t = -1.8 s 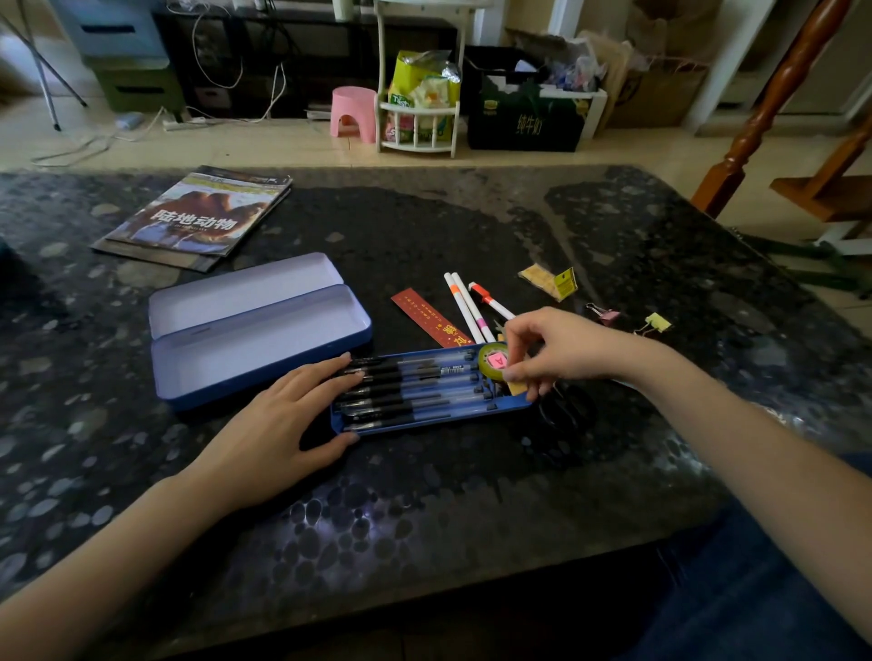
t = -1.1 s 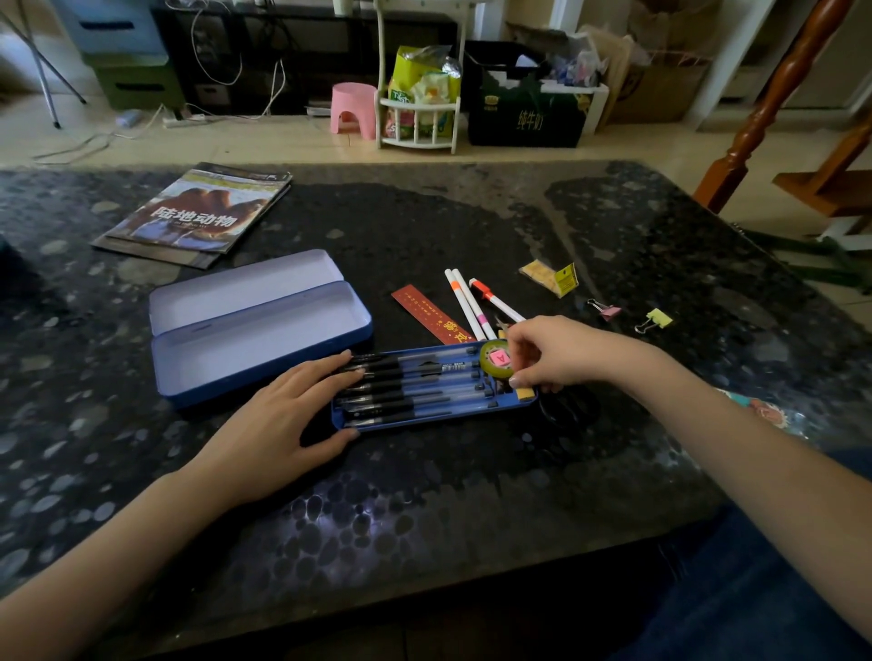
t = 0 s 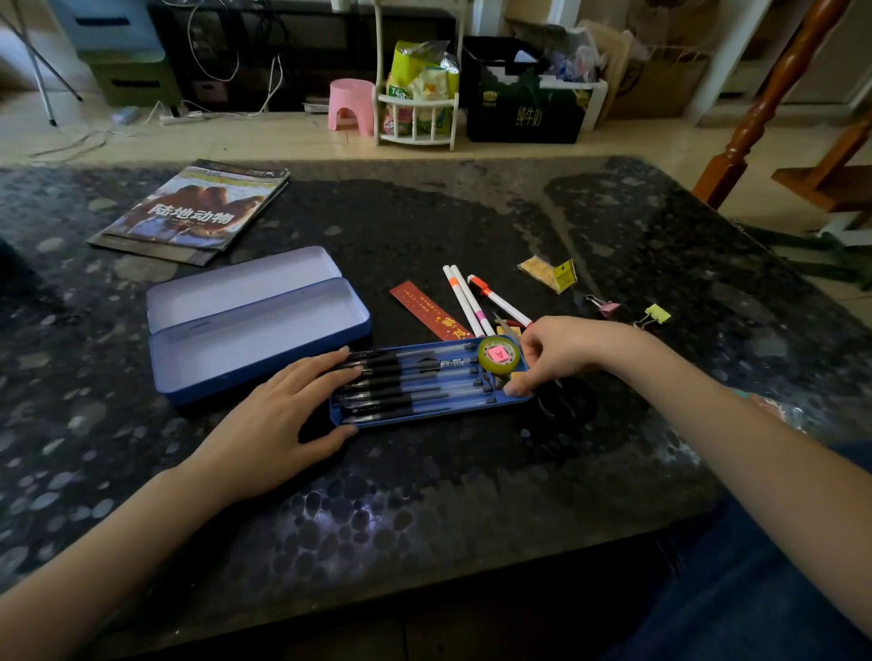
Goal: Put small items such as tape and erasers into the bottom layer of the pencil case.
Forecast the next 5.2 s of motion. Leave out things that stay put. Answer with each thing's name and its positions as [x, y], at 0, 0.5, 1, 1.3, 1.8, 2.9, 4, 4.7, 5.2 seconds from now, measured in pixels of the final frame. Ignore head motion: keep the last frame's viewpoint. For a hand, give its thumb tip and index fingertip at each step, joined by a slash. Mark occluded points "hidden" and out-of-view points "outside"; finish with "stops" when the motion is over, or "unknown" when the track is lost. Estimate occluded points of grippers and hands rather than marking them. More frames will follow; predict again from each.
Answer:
small tan eraser: hidden hidden [505, 330] [516, 325] [532, 325] [506, 387] stops
left hand: [355, 430]/[366, 362] [354, 429]/[366, 362] [355, 429]/[364, 363] [355, 429]/[365, 363] [355, 432]/[366, 362] [356, 432]/[364, 363] [354, 429]/[365, 364] [356, 430]/[351, 337] [349, 416]/[348, 342]
right hand: [503, 389]/[530, 370] [517, 324]/[510, 323] [520, 331]/[505, 322] [524, 333]/[518, 314] [541, 316]/[531, 306] [492, 379]/[497, 371] [508, 374]/[509, 370] [465, 351]/[442, 330] [465, 397]/[444, 310]

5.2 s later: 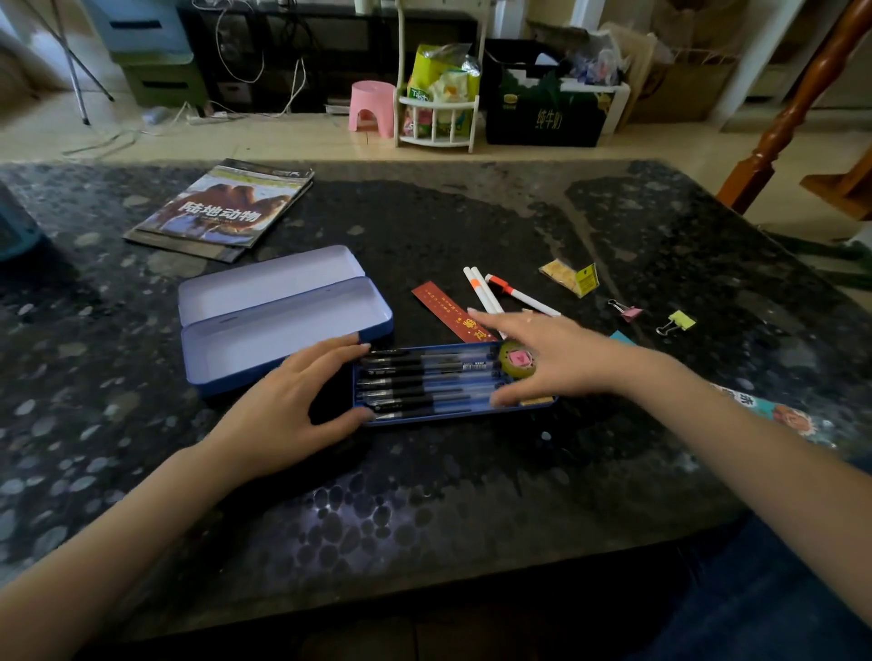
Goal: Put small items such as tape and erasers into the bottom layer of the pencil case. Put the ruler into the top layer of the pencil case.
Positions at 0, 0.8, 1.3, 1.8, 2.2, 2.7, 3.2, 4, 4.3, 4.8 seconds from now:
blue pencil case tray with pens: [454, 383] [454, 383] [448, 381] [333, 321] [306, 319] [265, 316] stops
blue hinged tin pencil case: [282, 316] [282, 306] [265, 292] [221, 236] [321, 314] [388, 382] [397, 374] [379, 375] stops
teal paper ruler: [743, 399] [743, 399] [743, 399] [743, 399] [743, 399] [743, 399] [703, 403] [677, 371] [498, 289] [391, 333]
lilac paper ruler: hidden hidden hidden hidden hidden hidden hidden hidden [468, 292] [389, 307]
red paper ruler: hidden hidden hidden hidden hidden hidden hidden [570, 297] [447, 213] [399, 244]
left hand: [374, 413]/[372, 341] [292, 364]/[297, 351] [267, 342]/[266, 339] [237, 303]/[232, 305] [325, 366]/[327, 365] [397, 450]/[405, 443] [401, 438]/[408, 426] [418, 429]/[415, 402] [407, 362]/[414, 337] [389, 358]/[398, 318]
right hand: [486, 398]/[467, 311] [528, 381]/[494, 297] [488, 413]/[445, 325] [378, 349]/[355, 277] [441, 266]/[424, 283] [483, 340]/[474, 331] [627, 393]/[639, 350] [578, 306]/[576, 274] [448, 198]/[457, 170] [420, 242]/[425, 229]

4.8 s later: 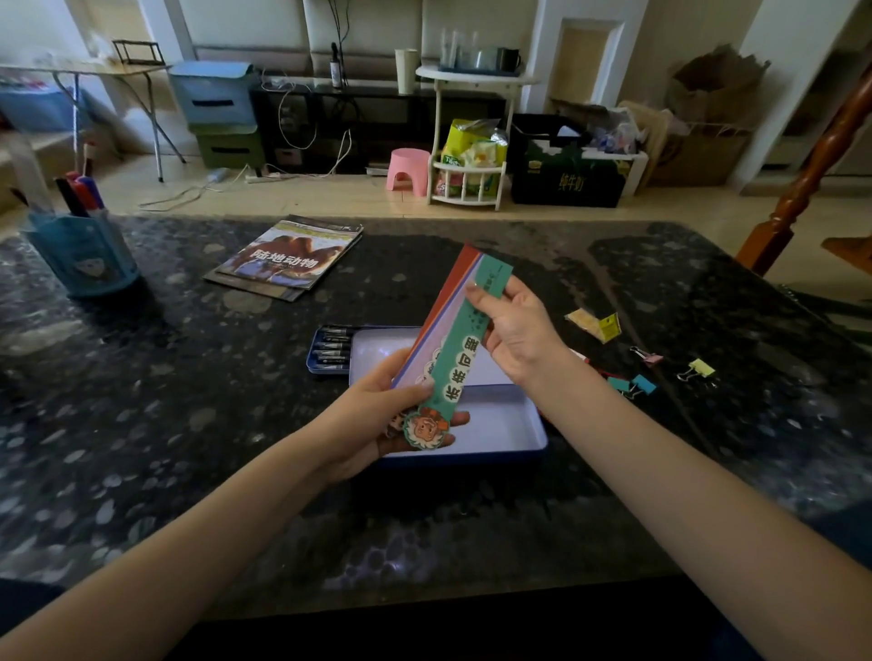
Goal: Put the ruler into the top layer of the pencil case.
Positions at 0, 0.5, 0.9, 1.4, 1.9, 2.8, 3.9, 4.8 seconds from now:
teal paper ruler: [461, 349] [426, 395] [428, 415] [428, 436] [433, 441] [432, 444] [432, 444] hidden
lilac paper ruler: [436, 341] [425, 346] [430, 357] [400, 365] [411, 377] [428, 381] [422, 433] [428, 450]
dark blue paper ruler: [437, 316] [435, 328] [432, 336] hidden hidden [434, 357] [399, 350] [414, 378]
orange paper ruler: hidden hidden hidden hidden hidden [446, 347] [408, 324] [427, 358]
red paper ruler: [447, 289] [435, 299] [442, 319] [424, 339] [426, 358] [417, 340] [386, 321] [414, 351]
left hand: [436, 383]/[444, 350] [412, 390]/[414, 352] [397, 396]/[409, 376] [366, 386]/[381, 378] [374, 400]/[385, 399] [390, 384]/[391, 382] [370, 365]/[372, 362] [387, 386]/[389, 382]
right hand: [463, 288]/[468, 277] [471, 404]/[436, 377] [454, 428]/[426, 394] [457, 442]/[437, 419] [469, 433]/[443, 428] [477, 360]/[478, 331] [459, 441]/[446, 416] [461, 445]/[435, 438]

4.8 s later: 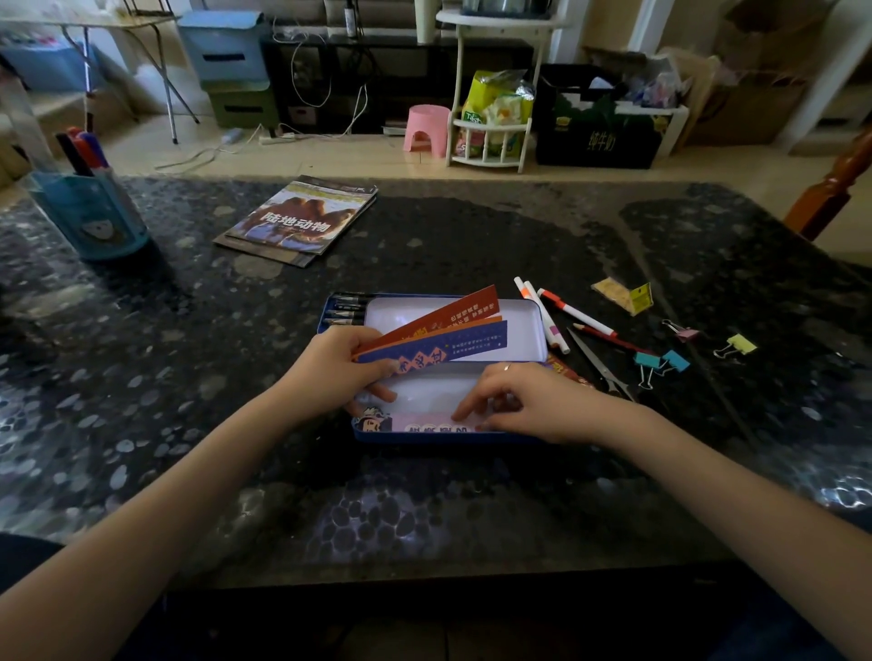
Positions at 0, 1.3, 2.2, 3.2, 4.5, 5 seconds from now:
dark blue paper ruler: [429, 350] [437, 349] [438, 356] [443, 348] [432, 366] [438, 403]
orange paper ruler: [443, 330] [443, 334] [449, 339] [448, 325] [413, 309] [372, 298]
red paper ruler: [429, 322] [437, 334] [441, 338] [434, 312] [363, 272] [325, 265]
left hand: [400, 359]/[402, 355] [400, 361]/[401, 373] [403, 366]/[406, 375] [403, 355]/[404, 351] [377, 329]/[369, 320] [346, 320]/[336, 308]
right hand: [478, 421]/[451, 414] [459, 426]/[470, 403] [449, 431]/[449, 412] [493, 336]/[509, 326] [470, 384]/[463, 349] [483, 403]/[451, 369]

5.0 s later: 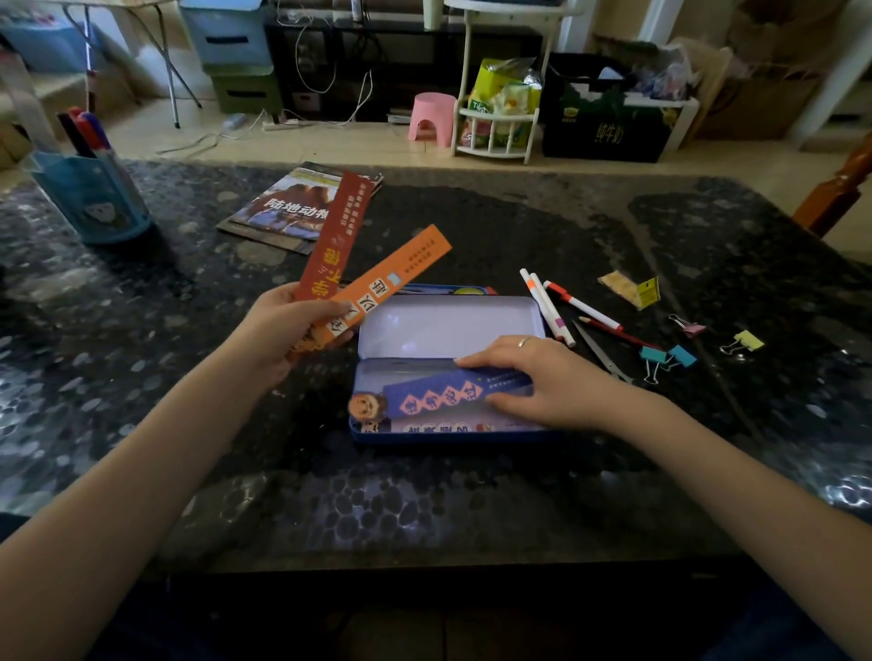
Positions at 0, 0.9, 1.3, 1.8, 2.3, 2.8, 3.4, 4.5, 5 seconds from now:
dark blue paper ruler: [443, 394] [449, 421] [454, 423] [454, 423] [454, 423] hidden hidden hidden hidden
orange paper ruler: [377, 286] [400, 311] [439, 332] [438, 374] [448, 387] [442, 419] [438, 420] [453, 421] hidden
red paper ruler: [331, 252] [361, 268] [402, 282] [427, 303] [398, 288] [405, 305] [396, 291] [448, 375] [445, 418]
left hand: [351, 308]/[341, 296] [379, 332]/[362, 315] [410, 366]/[400, 338] [422, 383]/[419, 348] [391, 345]/[385, 335] [390, 366]/[378, 350] [380, 358]/[375, 348] [424, 377]/[423, 358] [395, 416]/[419, 384]
right hand: [488, 394]/[456, 360] [484, 420]/[467, 404] [477, 360]/[493, 299] [467, 386]/[455, 341] [480, 410]/[465, 373] [475, 423]/[448, 396] [468, 424]/[437, 403] [484, 388]/[482, 355] [487, 428]/[489, 400]

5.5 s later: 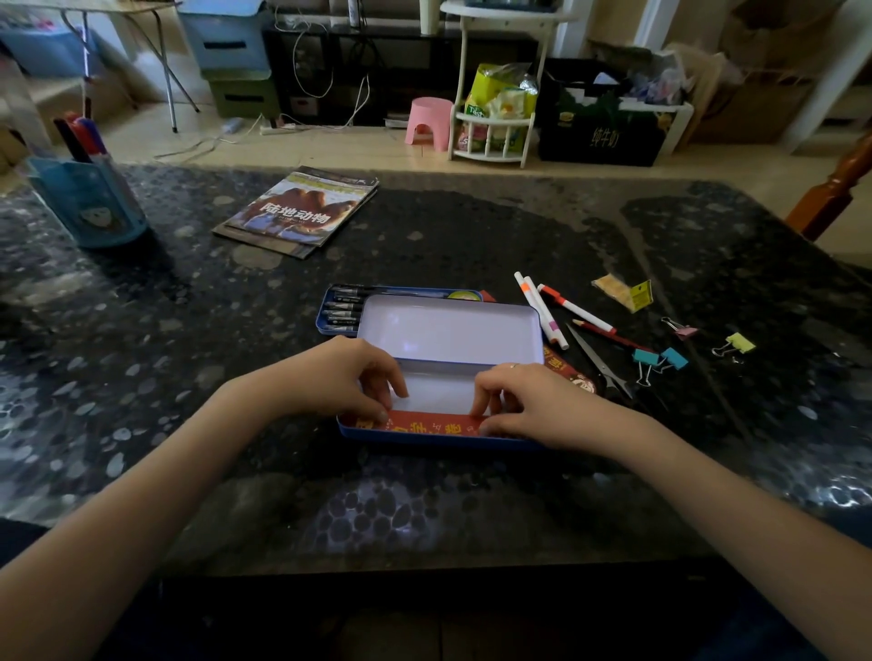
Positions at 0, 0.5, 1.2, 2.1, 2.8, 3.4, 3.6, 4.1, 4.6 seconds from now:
dark red paper ruler: [564, 368] [558, 362] [551, 355] [552, 329] [554, 308] [564, 247] [552, 248] [461, 324] [450, 307]
left hand: [392, 419]/[409, 397] [382, 384]/[399, 364] [362, 364]/[359, 328] [361, 370]/[367, 339] [360, 369]/[369, 341] [364, 368]/[371, 343] [387, 356]/[380, 330] [466, 347]/[454, 310] [392, 283]/[386, 278]
right hand: [473, 428]/[476, 418] [478, 385]/[478, 387] [552, 373]/[563, 374] [570, 328]/[573, 320] [588, 305]/[594, 282] [620, 248]/[609, 237] [603, 232]/[593, 223] [472, 341]/[457, 311] [482, 314]/[478, 293]

